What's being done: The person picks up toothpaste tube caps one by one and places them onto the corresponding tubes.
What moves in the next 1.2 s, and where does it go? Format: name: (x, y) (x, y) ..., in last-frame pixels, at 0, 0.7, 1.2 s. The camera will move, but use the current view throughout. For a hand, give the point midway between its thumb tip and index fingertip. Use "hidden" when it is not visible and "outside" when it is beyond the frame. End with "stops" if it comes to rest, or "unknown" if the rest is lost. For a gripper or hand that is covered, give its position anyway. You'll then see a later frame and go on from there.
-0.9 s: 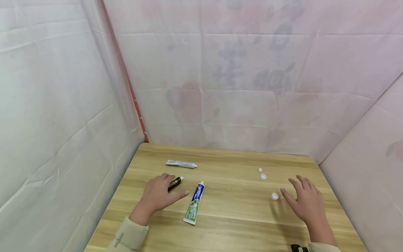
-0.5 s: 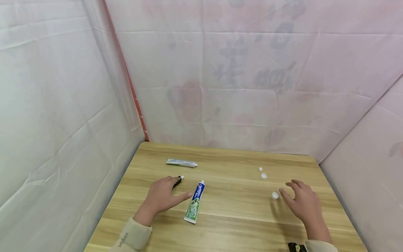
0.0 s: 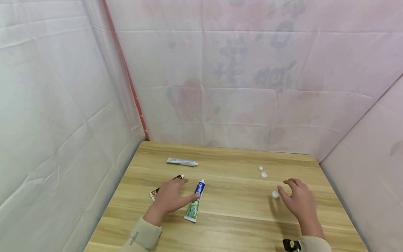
right hand: (287, 188) (280, 181) (277, 176)

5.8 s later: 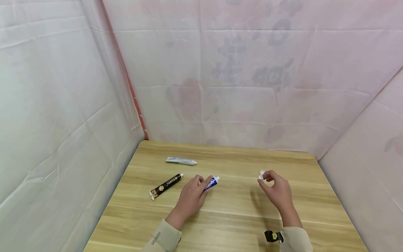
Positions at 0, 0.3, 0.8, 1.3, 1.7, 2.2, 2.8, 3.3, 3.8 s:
blue and green toothpaste tube: (201, 190) (201, 191) (203, 191) (207, 194) (209, 194) (210, 193) stops
small white cap: (260, 177) (259, 179) (250, 183) (241, 188) (238, 190) (236, 192) stops
left hand: (215, 185) (217, 187) (220, 190) (224, 194) (226, 195) (227, 195) (227, 196) stops
right hand: (265, 181) (264, 183) (253, 186) (244, 192) (241, 194) (240, 196) stops

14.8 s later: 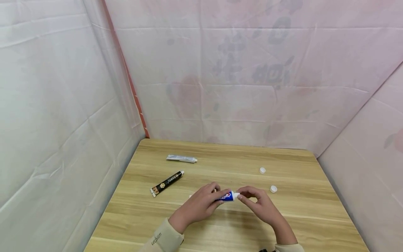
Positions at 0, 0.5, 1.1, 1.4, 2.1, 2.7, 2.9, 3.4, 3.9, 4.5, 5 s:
blue and green toothpaste tube: (213, 197) (213, 197) (212, 197) (211, 197) (210, 198) (207, 198) stops
small white cap: (237, 195) (237, 195) (236, 195) (235, 195) (233, 196) (230, 198) (229, 198) (226, 200) stops
left hand: (231, 199) (231, 198) (231, 198) (230, 199) (228, 200) (225, 201) (224, 201) (221, 202) (220, 203) stops

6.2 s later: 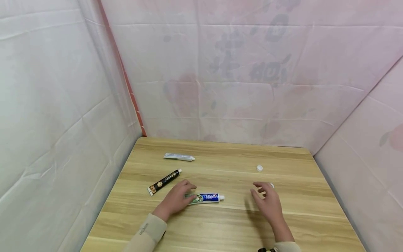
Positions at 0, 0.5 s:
left hand: (200, 195) (189, 182)
right hand: (257, 189) (266, 188)

